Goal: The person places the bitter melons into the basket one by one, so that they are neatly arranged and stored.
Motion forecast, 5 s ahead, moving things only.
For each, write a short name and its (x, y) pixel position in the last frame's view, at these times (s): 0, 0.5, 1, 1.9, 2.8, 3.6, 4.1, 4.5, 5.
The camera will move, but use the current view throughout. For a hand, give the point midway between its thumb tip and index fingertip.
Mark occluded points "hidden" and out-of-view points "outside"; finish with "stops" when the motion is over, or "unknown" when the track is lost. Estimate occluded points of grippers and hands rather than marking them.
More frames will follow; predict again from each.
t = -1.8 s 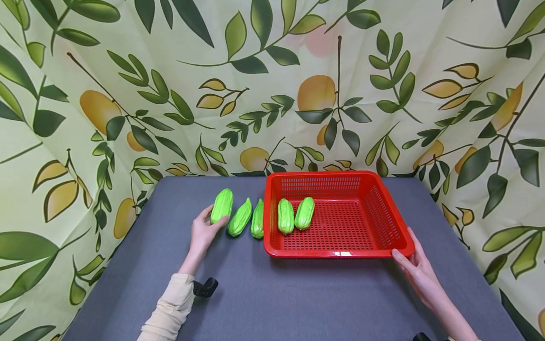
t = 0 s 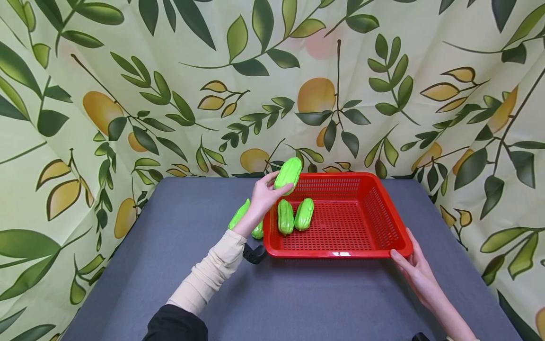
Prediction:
green bitter melon: (289, 175) (305, 171) (318, 176) (329, 200) (321, 206) (323, 213) stops
left hand: (289, 178) (308, 173) (321, 179) (332, 202) (326, 208) (325, 217) (327, 211) (326, 196) (313, 188)

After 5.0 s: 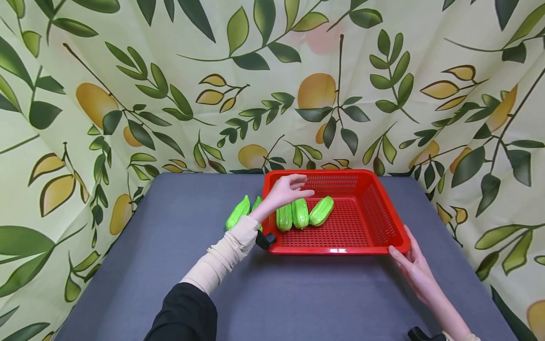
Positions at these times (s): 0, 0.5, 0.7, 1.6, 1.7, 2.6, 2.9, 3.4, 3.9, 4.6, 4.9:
green bitter melon with pointed tip: (238, 213) (238, 213) (238, 213) (238, 213) (238, 213) (242, 214) (242, 213) (238, 208) (244, 194) (259, 176) (270, 170)
left hand: (313, 185) (292, 183) (282, 183) (238, 201) (236, 206) (239, 217) (239, 217) (236, 212) (242, 197) (259, 178) (269, 172)

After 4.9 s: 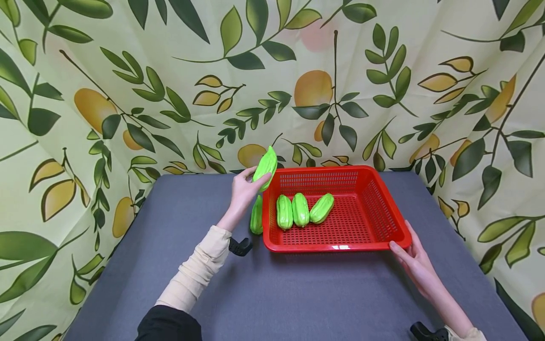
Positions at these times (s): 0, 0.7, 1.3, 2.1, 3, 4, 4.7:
green bitter melon with pointed tip: (266, 170) (286, 164) (304, 162) (324, 172) (338, 187) (351, 200) (344, 199)
left hand: (268, 171) (288, 164) (308, 162) (327, 171) (341, 188) (356, 204) (348, 203)

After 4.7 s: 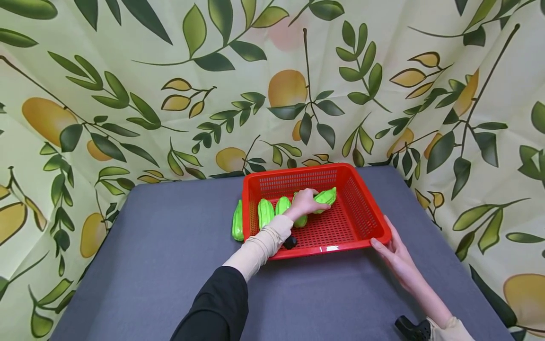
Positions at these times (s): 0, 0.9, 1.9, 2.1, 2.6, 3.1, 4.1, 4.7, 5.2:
green bitter melon with pointed tip: (324, 199) (323, 202) (315, 206) stops
left hand: (329, 202) (327, 211) (319, 201) (319, 190) (313, 175) (291, 169) (242, 171) (229, 192) (229, 206)

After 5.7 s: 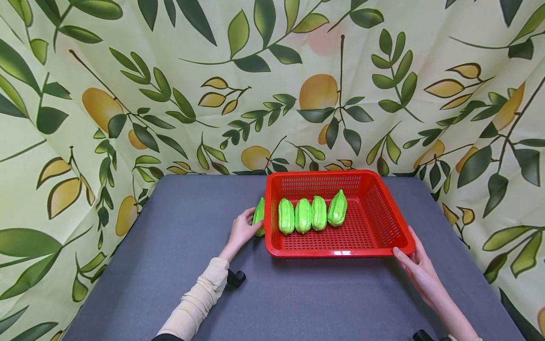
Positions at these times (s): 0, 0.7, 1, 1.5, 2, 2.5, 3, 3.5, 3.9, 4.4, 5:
green bitter melon with pointed tip: (259, 217) (258, 216) (257, 214) (246, 200) (247, 192) (257, 179) (272, 171) (295, 168) (317, 168) (334, 176) (351, 185)
left hand: (261, 216) (262, 218) (259, 216) (247, 201) (248, 192) (258, 178) (273, 169) (297, 165) (319, 165) (338, 173) (355, 184)

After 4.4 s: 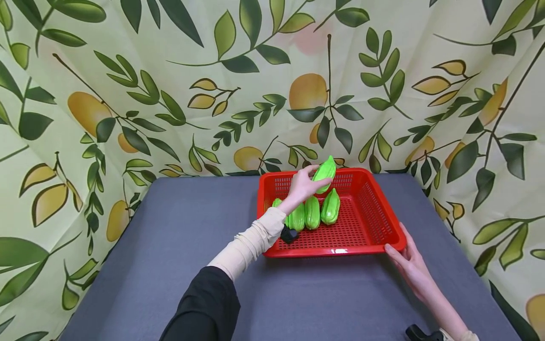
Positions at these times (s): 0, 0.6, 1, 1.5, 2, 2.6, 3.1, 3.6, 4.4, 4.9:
green bitter melon with pointed tip: (324, 175) (341, 183) (345, 192) (349, 199) (352, 200) (352, 203) (348, 212) stops
left hand: (329, 172) (347, 182) (351, 191) (357, 197) (359, 203) (360, 210) (357, 207) (354, 187) (312, 167) (268, 169)

